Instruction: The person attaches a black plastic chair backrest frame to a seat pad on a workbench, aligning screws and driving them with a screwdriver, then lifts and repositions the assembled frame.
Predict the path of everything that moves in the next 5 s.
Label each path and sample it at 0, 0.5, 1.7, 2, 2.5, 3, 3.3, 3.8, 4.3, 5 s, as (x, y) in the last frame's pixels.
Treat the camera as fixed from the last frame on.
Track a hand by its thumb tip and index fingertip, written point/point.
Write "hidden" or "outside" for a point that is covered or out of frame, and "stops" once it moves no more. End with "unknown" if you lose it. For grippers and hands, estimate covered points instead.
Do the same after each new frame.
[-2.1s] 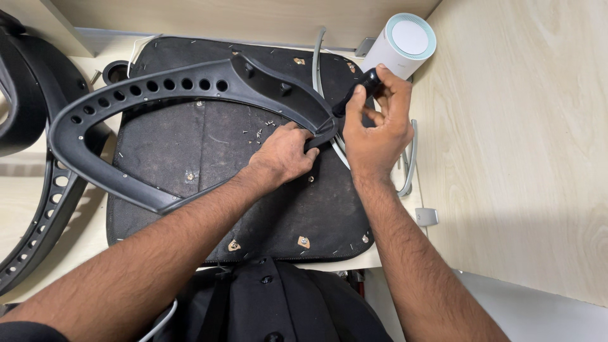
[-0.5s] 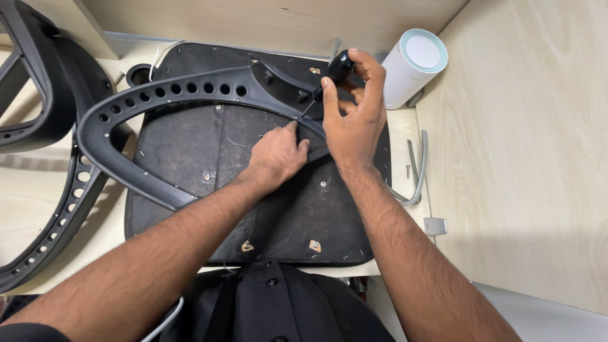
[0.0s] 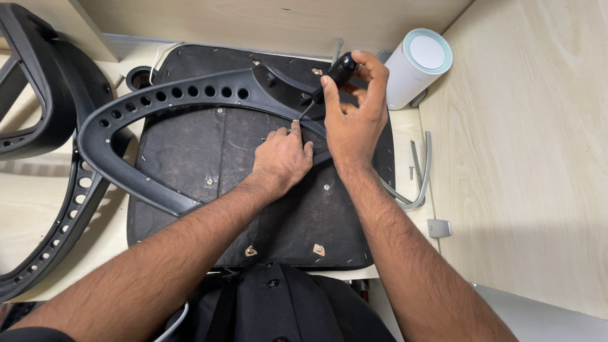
black plastic chair frame with holes: (225, 98) (227, 98) (228, 99) (226, 97) (225, 97) (218, 99) (217, 98) (214, 99) stops
black-handled screwdriver: (324, 89) (329, 89) (327, 86) (321, 85) (276, 67) (270, 74) (273, 74) (271, 74) (265, 73) (254, 74)
left hand: (309, 145)/(291, 124) (310, 145)/(293, 124) (311, 145)/(294, 124) (309, 144)/(293, 125) (273, 135)/(257, 118) (246, 136)/(237, 110) (251, 136)/(243, 107) (253, 137)/(245, 106) stops
right hand: (327, 82)/(356, 54) (337, 83)/(366, 50) (338, 78)/(357, 49) (330, 75)/(347, 50) (286, 63)/(299, 22) (280, 64)/(292, 29) (286, 72)/(296, 34) (284, 70)/(295, 31) (273, 65)/(284, 32) (249, 68)/(267, 42)

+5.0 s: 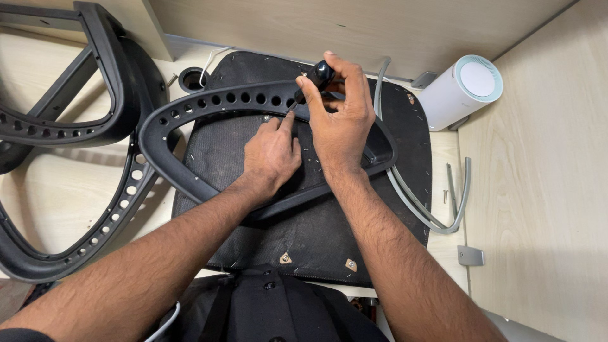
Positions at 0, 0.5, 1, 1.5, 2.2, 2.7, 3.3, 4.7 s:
black plastic chair frame with holes: (260, 105) (262, 106) (246, 108) (246, 108) (246, 108) (246, 108) (246, 108) (289, 90)
black-handled screwdriver: (308, 87) (312, 86) (304, 82) (300, 79) (306, 73) (306, 71) (307, 72) (362, 184)
left hand: (295, 142)/(287, 114) (294, 132)/(286, 109) (314, 86)/(302, 67) (307, 92)/(299, 67) (310, 79)/(307, 42) (314, 80)/(300, 25) (303, 103)/(299, 60) (205, 131)/(193, 115)
right hand: (303, 81)/(325, 59) (316, 71)/(334, 50) (300, 71)/(320, 53) (295, 68)/(309, 49) (312, 71)/(318, 46) (300, 67)/(314, 46) (307, 61)/(329, 36) (383, 131)/(378, 140)

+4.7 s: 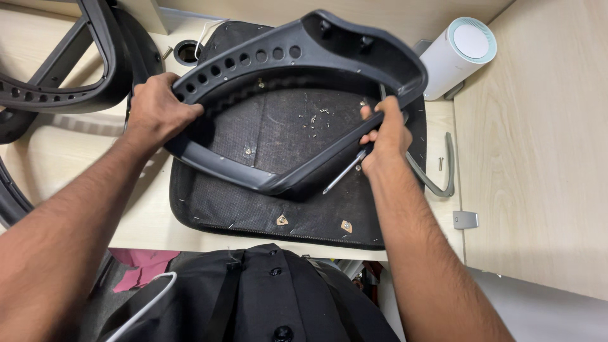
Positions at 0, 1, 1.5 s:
black plastic chair frame with holes: (279, 62) (317, 35) (331, 23)
black-handled screwdriver: (359, 160) (360, 166) (344, 161)
left hand: (194, 110)/(181, 94) (187, 72)/(209, 85) (206, 73)/(219, 89)
right hand: (380, 103)/(374, 113) (384, 115)/(385, 108) (375, 119)/(373, 111)

